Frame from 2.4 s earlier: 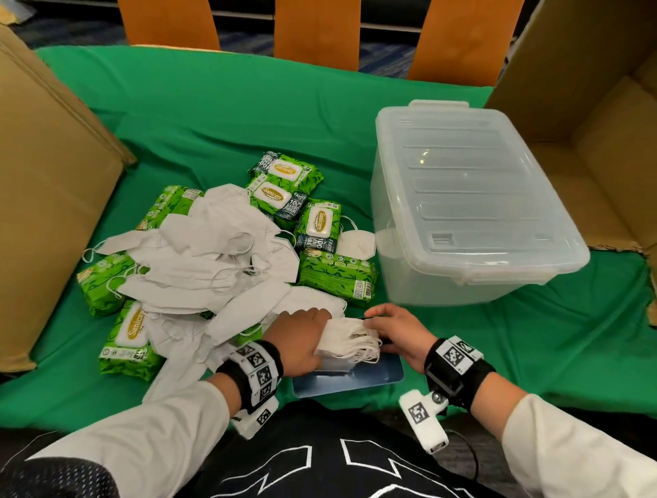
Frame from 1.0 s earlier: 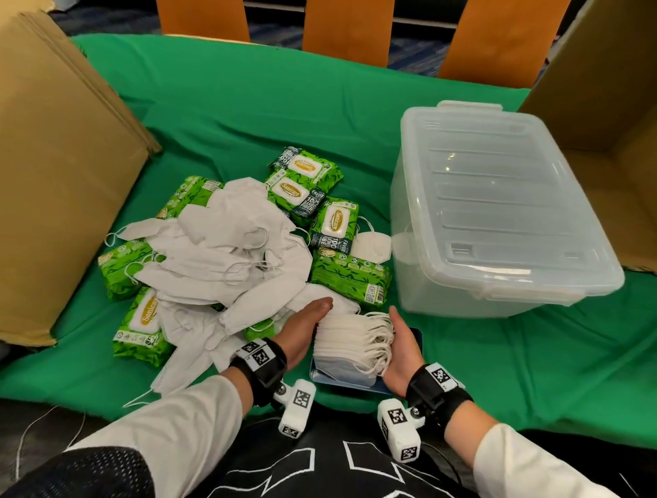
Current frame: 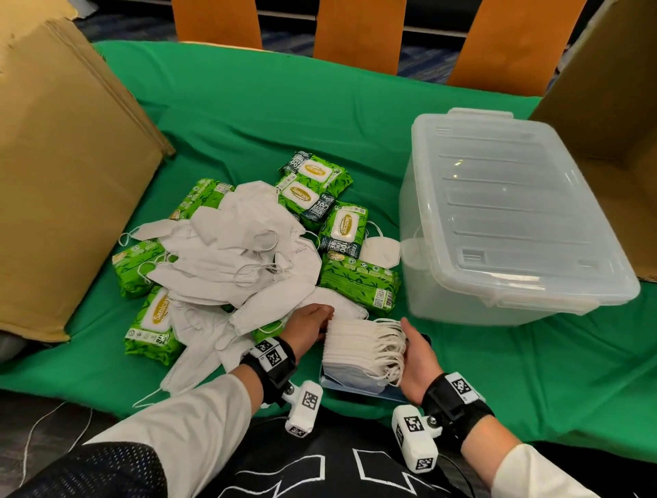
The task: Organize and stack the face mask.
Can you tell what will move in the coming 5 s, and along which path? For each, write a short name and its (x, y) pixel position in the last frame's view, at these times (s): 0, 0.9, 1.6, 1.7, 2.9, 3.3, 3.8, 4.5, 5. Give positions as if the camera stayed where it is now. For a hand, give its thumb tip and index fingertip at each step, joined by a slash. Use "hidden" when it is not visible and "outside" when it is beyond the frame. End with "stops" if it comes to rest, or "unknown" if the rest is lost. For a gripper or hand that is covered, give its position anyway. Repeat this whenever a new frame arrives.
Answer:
white folded face mask: (299, 260) (299, 260) (306, 229) (305, 232) (264, 242) (244, 259) (243, 277) (248, 285) (289, 283)
white folded face mask: hidden (185, 245) (197, 226) (203, 222) (175, 207) (228, 250) (229, 269) (238, 280) (281, 277)
left hand: (326, 312)/(335, 314) (191, 254)/(191, 248) (198, 233)/(189, 218) (199, 229)/(198, 207) (174, 190)/(178, 182) (234, 231)/(228, 220) (233, 252)/(244, 223) (236, 256)/(250, 248) (280, 254)/(286, 252)
right hand: (401, 320)/(378, 330) (308, 246)/(308, 248) (307, 222)/(309, 218) (307, 223)/(311, 218) (273, 212)/(267, 211) (243, 233)/(242, 228) (257, 270)/(237, 252) (261, 271)/(253, 265) (302, 304)/(304, 311)

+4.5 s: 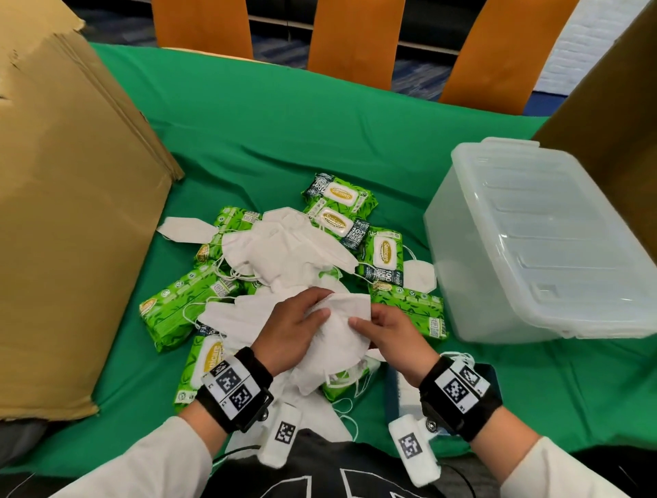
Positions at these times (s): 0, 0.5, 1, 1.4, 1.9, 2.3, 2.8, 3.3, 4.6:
stack of white folded face masks: (419, 390) (419, 390) (419, 390) (419, 390) (419, 390) (419, 390) (419, 390) (446, 395) (433, 392)
white folded face mask: (337, 339) (387, 334) (437, 363) (456, 404) (444, 413) (454, 427) (457, 426) (447, 427) hidden
white folded face mask: (333, 337) (385, 331) (438, 364) (458, 407) (446, 418) (456, 430) (459, 429) (449, 431) hidden
left hand: (325, 309)/(333, 297) (383, 307)/(381, 302) (413, 344)/(414, 325) (438, 388)/(441, 382) (422, 405)/(419, 399) (427, 424)/(426, 420) (434, 417)/(436, 413) (428, 421)/(412, 395) (412, 369)/(396, 368)
right hand: (351, 323)/(341, 316) (402, 355)/(408, 364) (471, 368)/(473, 363) (472, 399)/(483, 398) (486, 410)/(488, 403) (489, 437)/(486, 424) (478, 415)/(478, 406) (483, 363)/(475, 367) (463, 355)/(430, 364)

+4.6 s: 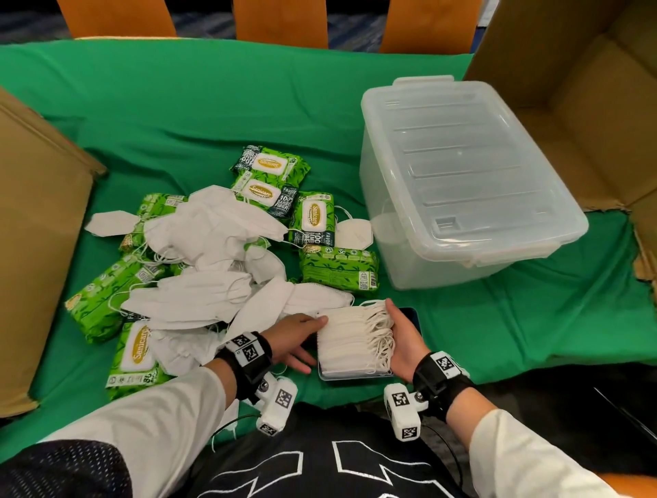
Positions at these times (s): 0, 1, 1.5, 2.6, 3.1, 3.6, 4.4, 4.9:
white folded face mask: (181, 347) hidden hidden hidden (137, 320) (139, 272) (139, 308) (157, 277)
white folded face mask: hidden hidden hidden hidden hidden hidden (234, 223) (221, 224)
long white fish-shaped mask: (260, 308) (260, 308) (237, 328) (280, 246) (277, 253) (274, 273) (279, 232) (279, 232)
left hand: (329, 321)/(322, 324) (250, 317)/(249, 314) (212, 382)/(215, 329) (169, 284)/(175, 279) (158, 329)/(133, 330) (137, 257)/(127, 259) (128, 293)/(127, 290) (148, 279)/(139, 259)
right hand: (382, 301)/(357, 315) (373, 280)/(381, 264) (258, 333)/(247, 307) (299, 305)/(291, 293) (281, 233)/(281, 232) (262, 233)/(266, 216) (228, 262)/(219, 238) (219, 254)/(203, 222)

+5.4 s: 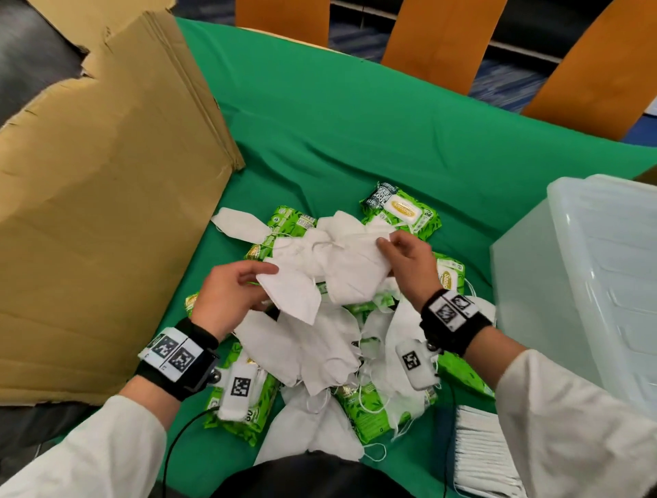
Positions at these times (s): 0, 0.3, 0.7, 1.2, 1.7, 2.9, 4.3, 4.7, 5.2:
white folded face mask: (291, 291) (325, 281) (352, 315) (427, 384) (390, 397) (411, 379) (546, 462) (502, 412) (531, 445)
white folded face mask: (357, 267) (394, 323) (419, 376) (436, 386) (399, 399) (418, 383) (559, 467) (515, 418) (547, 453)
left hand: (270, 291)/(276, 272) (310, 271)/(303, 281) (331, 306)/(336, 292) (450, 403)/(422, 384) (394, 367)/(398, 336) (403, 359)/(426, 333) (519, 423)/(539, 415) (467, 404)/(470, 397) (492, 450)/(495, 437)
right hand: (380, 241)/(385, 255) (410, 282)/(400, 284) (439, 323)/(430, 335) (436, 330)/(426, 325) (409, 381)/(404, 358) (425, 359)/(418, 348) (577, 473)/(577, 472) (580, 454)/(582, 448) (514, 484)/(510, 466)

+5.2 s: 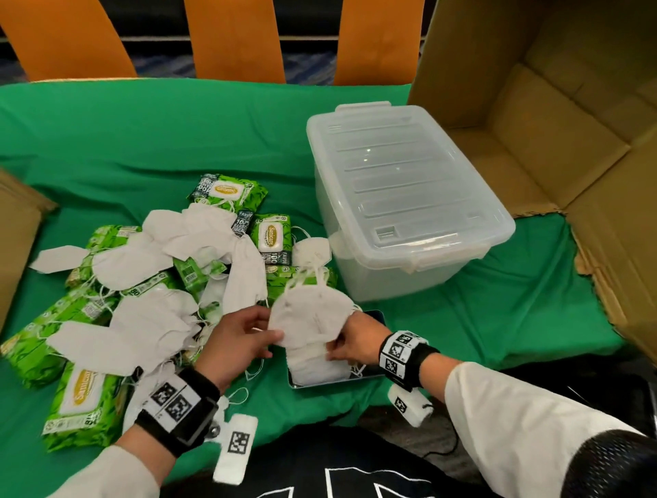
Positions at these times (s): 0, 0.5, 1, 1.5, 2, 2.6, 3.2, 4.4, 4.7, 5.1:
stack of white folded face masks: (320, 363) (322, 327) (330, 339) (328, 343) (322, 343) (330, 339) (326, 337) stops
white folded face mask: (309, 316) (332, 367) (328, 370) hidden hidden hidden hidden hidden hidden hidden
white folded face mask: (312, 314) (334, 365) (330, 368) hidden hidden hidden hidden hidden hidden hidden
left hand: (279, 333)/(279, 323) (302, 351)/(309, 344) (301, 361)/(310, 355) (307, 368)/(290, 342) (309, 360)/(281, 312) (328, 371)/(316, 303) (315, 358)/(313, 311) (306, 357)/(313, 311) stops
right hand: (330, 357)/(328, 346) (341, 341)/(338, 338) (376, 322)/(374, 326) (340, 314)/(328, 335) (336, 319)/(327, 331) (344, 329)/(352, 326) (345, 347)/(350, 343) (345, 343)/(344, 341) (336, 355)/(350, 350) (345, 345)/(350, 329)

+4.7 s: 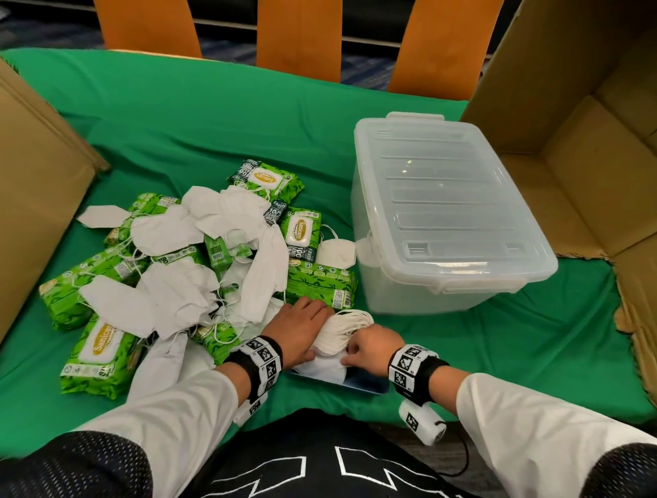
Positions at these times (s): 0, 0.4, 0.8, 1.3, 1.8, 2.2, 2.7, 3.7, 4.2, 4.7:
stack of white folded face masks: (335, 337) (336, 340) (338, 338) (340, 335) (341, 335) (341, 334) (340, 345) (341, 351) (337, 353) (335, 342)
left hand: (312, 357)/(329, 313) (311, 358)/(328, 313) (312, 359)/(329, 314) (309, 355)/(327, 314) (309, 354)/(328, 314) (309, 353)/(327, 312) (315, 367)/(326, 316) (313, 371)/(327, 324) (317, 364)/(321, 320) (315, 359)/(323, 302)
right hand: (344, 361)/(358, 358) (355, 353)/(363, 338) (338, 359)/(343, 352) (365, 349)/(352, 336) (345, 350)/(354, 337) (360, 349)/(359, 339) (352, 323)/(348, 335) (358, 312)/(354, 326) (355, 358)/(350, 331) (340, 332)/(343, 298)

